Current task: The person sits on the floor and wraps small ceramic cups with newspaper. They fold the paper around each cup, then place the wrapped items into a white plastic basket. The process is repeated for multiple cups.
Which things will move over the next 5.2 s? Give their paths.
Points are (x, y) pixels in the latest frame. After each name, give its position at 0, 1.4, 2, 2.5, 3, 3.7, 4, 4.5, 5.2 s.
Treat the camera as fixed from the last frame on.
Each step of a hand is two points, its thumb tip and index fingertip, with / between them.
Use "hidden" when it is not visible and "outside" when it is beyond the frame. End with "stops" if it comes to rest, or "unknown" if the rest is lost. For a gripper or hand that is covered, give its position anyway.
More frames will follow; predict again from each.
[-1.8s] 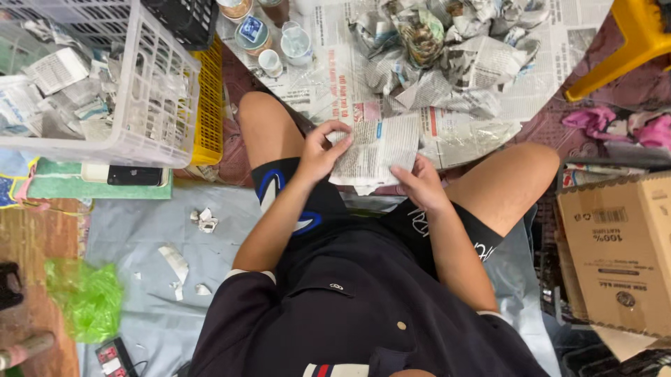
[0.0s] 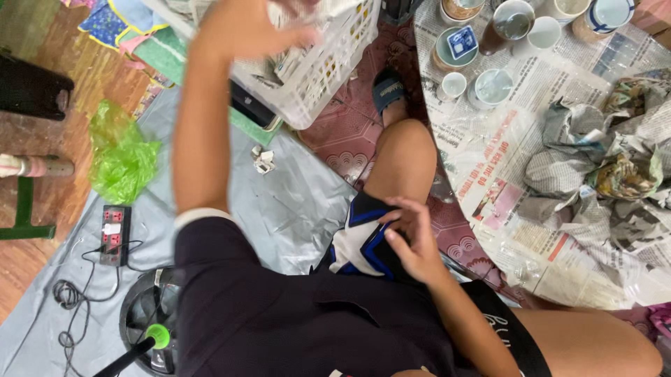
newspaper sheet with blue headline: hidden (442, 217) (521, 243) (510, 218) (512, 195) (459, 204) (422, 212) (401, 201) (399, 187)
right hand: (388, 233)/(398, 202) (434, 232)/(443, 232) (506, 251)/(522, 237) (523, 235)/(529, 223) (470, 260)/(539, 238) (493, 221)/(494, 212) (490, 214)/(482, 208) (462, 199)/(464, 196) (484, 88)/(518, 63)

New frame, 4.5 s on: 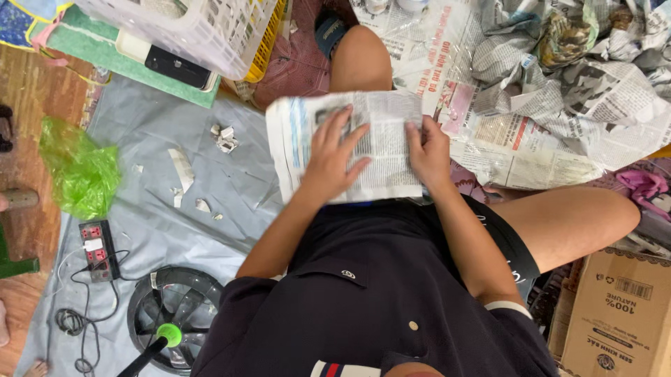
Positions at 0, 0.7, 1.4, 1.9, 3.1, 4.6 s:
newspaper sheet with blue headline: (351, 147) (344, 132) (341, 134) (342, 132) (340, 130) (367, 123)
pale blue-white ceramic cup: (412, 4) (412, 4) (412, 4) outside (343, 126) (356, 125)
left hand: (366, 158)/(362, 126) (382, 148)/(377, 109) (381, 148)/(378, 113) (380, 145)/(379, 111) (287, 113)/(264, 93) (341, 152)/(346, 132)
right hand: (409, 125)/(411, 123) (400, 8)/outside outside (403, 32)/(403, 9) (350, 154)/(350, 142) (393, 102)/(387, 101)

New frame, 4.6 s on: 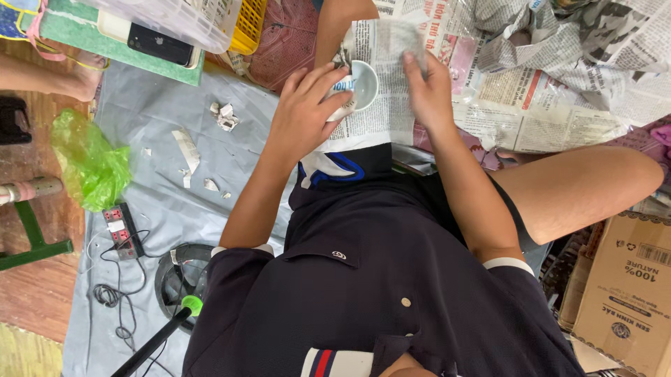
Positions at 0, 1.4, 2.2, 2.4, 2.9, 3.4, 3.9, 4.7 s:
newspaper sheet with blue headline: (372, 84) (350, 114) (338, 122) (336, 114) (357, 101) (357, 94) (353, 82) (353, 78)
pale blue-white ceramic cup: (359, 86) (356, 89) (343, 95) (342, 92) (349, 93) (352, 88) stops
left hand: (343, 117)/(348, 94) (345, 74)/(363, 58) (334, 100)/(347, 63) (298, 97)/(319, 77) (348, 109)/(344, 102) (349, 86)/(356, 64) (349, 92)/(358, 74) (355, 111)/(343, 95)
right hand: (402, 58)/(395, 57) (393, 109)/(391, 99) (380, 115)/(361, 91) (380, 116)/(360, 90) (365, 126)/(356, 102) (358, 131)/(363, 107) (361, 113)/(358, 107) (356, 102)/(352, 91)

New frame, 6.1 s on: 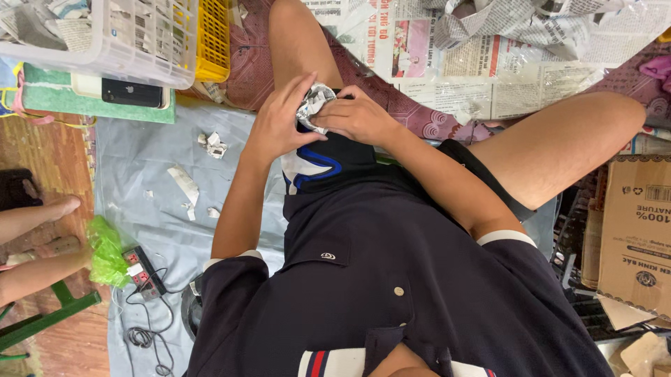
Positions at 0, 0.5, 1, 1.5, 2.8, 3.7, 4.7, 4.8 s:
newspaper sheet with blue headline: (316, 108) (333, 79) outside outside stops
pale blue-white ceramic cup: (316, 108) (333, 79) outside outside stops
newspaper sheet with blue text box: hidden hidden hidden hidden hidden (427, 95) (441, 68) (450, 71)
left hand: (322, 141)/(313, 74) (334, 103)/(334, 50) (421, 13)/outside (407, 37)/outside (43, 6)/(37, 2) (395, 83)/(398, 74) (430, 104)/(431, 46) (436, 119)/(441, 56)
right hand: (327, 133)/(314, 122) (367, 131)/(349, 103) (401, 127)/(393, 102) (388, 139)/(374, 117) (294, 159)/(273, 120) (440, 118)/(447, 74) (438, 83)/(448, 73) (443, 81)/(454, 67)

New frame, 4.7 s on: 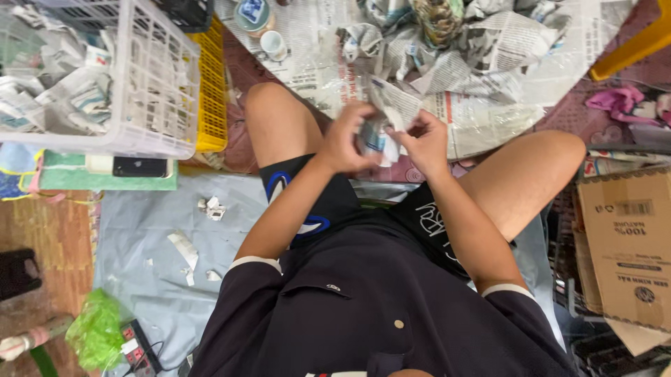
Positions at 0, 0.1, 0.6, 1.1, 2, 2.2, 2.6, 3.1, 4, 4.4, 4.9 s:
newspaper sheet with blue text box: (388, 120) (396, 122) (385, 100) (406, 153) (292, 176) (295, 164) (266, 146) (284, 145) (267, 134) (273, 126) (274, 124)
left hand: (383, 150)/(372, 106) (390, 162)/(382, 112) (355, 105)/(342, 84) (389, 184)/(405, 127) (262, 159)/(232, 135) (314, 184)/(296, 144) (290, 150)/(268, 115) (259, 149)/(258, 129) (302, 133)/(280, 98) (298, 119)/(288, 92) (296, 116)/(289, 97)
right hand: (390, 132)/(397, 123) (393, 130)/(401, 118) (442, 132)/(433, 107) (446, 121)/(422, 117) (300, 137)/(313, 126) (294, 125)/(297, 106) (283, 144)/(287, 105) (288, 146)/(298, 106) (324, 31)/(309, 16) outside outside

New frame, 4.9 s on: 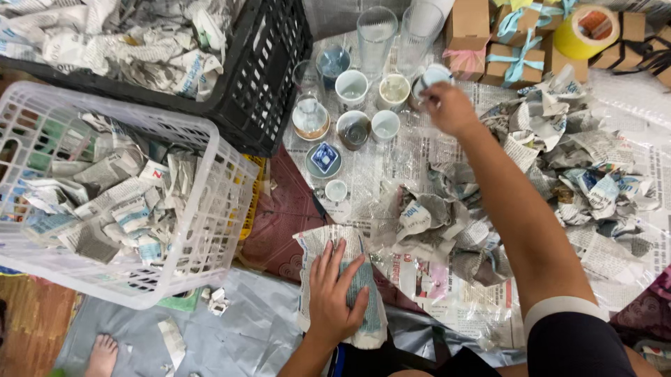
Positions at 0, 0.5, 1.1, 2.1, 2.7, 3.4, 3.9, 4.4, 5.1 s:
newspaper sheet with blue text box: (341, 285) (328, 284) (322, 317) (335, 318) (349, 305) (334, 357) (338, 340) (330, 337) (331, 335)
blue-rimmed ceramic cup: (435, 82) (395, 179) (319, 359) outside (323, 362) outside (341, 357) (336, 352) (334, 355)
left hand: (366, 285)/(361, 256) (366, 304)/(358, 279) (314, 331)/(312, 316) (322, 356)/(320, 341) (325, 347)/(321, 341) (334, 337)/(356, 320) (331, 314)/(334, 303) (329, 305)/(335, 297) (303, 336)/(306, 314)

